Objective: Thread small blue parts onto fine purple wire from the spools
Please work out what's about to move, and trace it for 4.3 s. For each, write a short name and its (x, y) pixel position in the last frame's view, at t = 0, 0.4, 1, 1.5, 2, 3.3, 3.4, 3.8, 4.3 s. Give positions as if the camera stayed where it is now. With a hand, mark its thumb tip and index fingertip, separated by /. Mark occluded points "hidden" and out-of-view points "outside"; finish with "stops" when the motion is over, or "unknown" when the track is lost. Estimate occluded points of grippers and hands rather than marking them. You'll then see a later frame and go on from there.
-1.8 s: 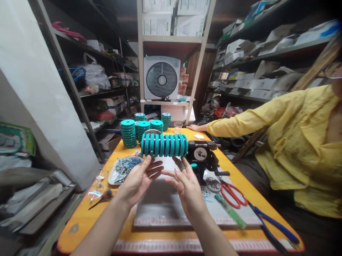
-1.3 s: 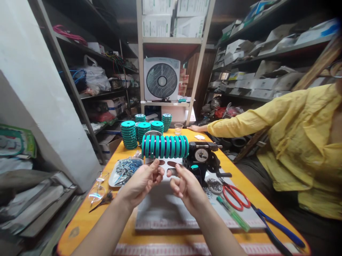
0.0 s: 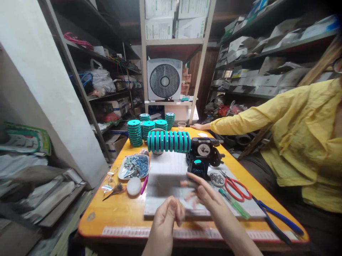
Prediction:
left hand: (172, 199)/(176, 221) (170, 221)/(174, 237) (184, 176)/(184, 185) (181, 203)/(180, 217) (178, 213)/(177, 227) (182, 229)/(185, 252) (181, 231)/(183, 254) (178, 228)/(176, 246) (174, 227)/(174, 245)
right hand: (196, 185)/(186, 176) (167, 177)/(160, 185) (182, 223)/(180, 232) (213, 149)/(214, 143) (213, 153)/(211, 145) (169, 131)/(167, 128) (164, 129)/(169, 135) (166, 132)/(171, 132) (143, 145)/(145, 141)

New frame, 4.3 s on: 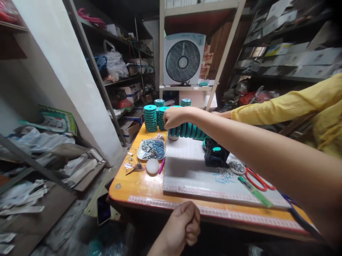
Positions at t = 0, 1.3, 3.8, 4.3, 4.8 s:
row of teal spools with purple wire: (186, 131) (195, 127) stops
bunch of small blue parts: hidden hidden (146, 168) (129, 171) (123, 178)
round white plastic container: (153, 166) (153, 166) (151, 173) (147, 180) (147, 180)
left hand: (195, 203)/(194, 218) (192, 207)/(196, 227) (152, 180)/(148, 168) (128, 174)/(129, 176) (135, 171)/(135, 172)
right hand: (162, 128)/(163, 124) (214, 159)/(215, 147) unknown

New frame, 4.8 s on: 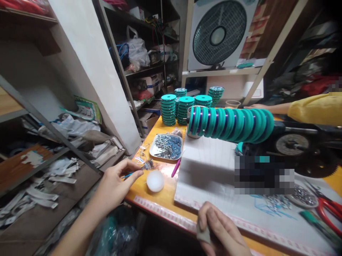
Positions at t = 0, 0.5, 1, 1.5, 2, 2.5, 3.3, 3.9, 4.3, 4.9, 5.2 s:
bunch of small blue parts: (127, 176) (152, 174) (152, 175) (153, 175) (153, 176) (153, 178) (153, 179) (152, 176) (152, 176) (151, 177) (149, 173)
left hand: (142, 170)/(142, 171) (145, 172)/(152, 178) (152, 176)/(151, 179) (152, 175)/(152, 180) (144, 175)/(152, 179) (146, 175)/(152, 175) (146, 178)/(150, 180) (147, 174)/(148, 176) (147, 172)/(147, 173) (148, 171)/(147, 176) (143, 172)/(149, 173)

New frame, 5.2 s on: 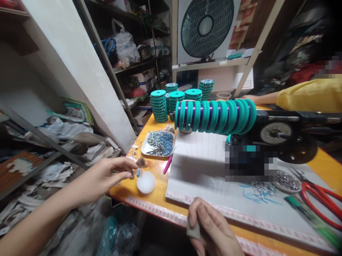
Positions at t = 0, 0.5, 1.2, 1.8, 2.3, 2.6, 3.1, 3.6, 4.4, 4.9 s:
bunch of small blue parts: (138, 172) (135, 177) (137, 181) (135, 181) (134, 181) (137, 185) (134, 189) (130, 187) (132, 186) (133, 182)
left hand: (132, 172)/(138, 172) (133, 177)/(137, 176) (131, 177)/(134, 183) (130, 178)/(131, 183) (131, 177)/(127, 186) (129, 178)/(134, 184) (123, 178)/(132, 185) (123, 183)/(130, 186) (120, 179)/(131, 184) (125, 177)/(130, 182)

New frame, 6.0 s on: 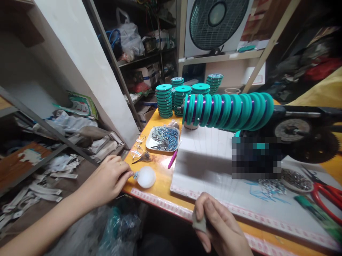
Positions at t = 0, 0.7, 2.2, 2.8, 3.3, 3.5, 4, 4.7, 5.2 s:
bunch of small blue parts: (136, 175) (135, 175) (130, 174) stops
left hand: (131, 171)/(129, 178) (131, 174)/(127, 180) (125, 175)/(124, 179) (129, 173)/(124, 183) (125, 177)/(122, 182) (124, 177)/(121, 181) (123, 176)/(125, 178) (117, 175)/(126, 175) (117, 177)/(128, 177)

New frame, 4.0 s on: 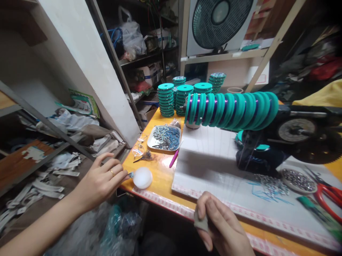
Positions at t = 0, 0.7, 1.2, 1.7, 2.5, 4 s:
bunch of small blue parts: (131, 175) (133, 174) (132, 175) (129, 177) (138, 186) (131, 172)
left hand: (125, 174)/(127, 176) (119, 173)/(128, 173) (119, 175)/(129, 175) (115, 175)/(127, 177) (139, 190)/(141, 196) (120, 176)/(127, 173)

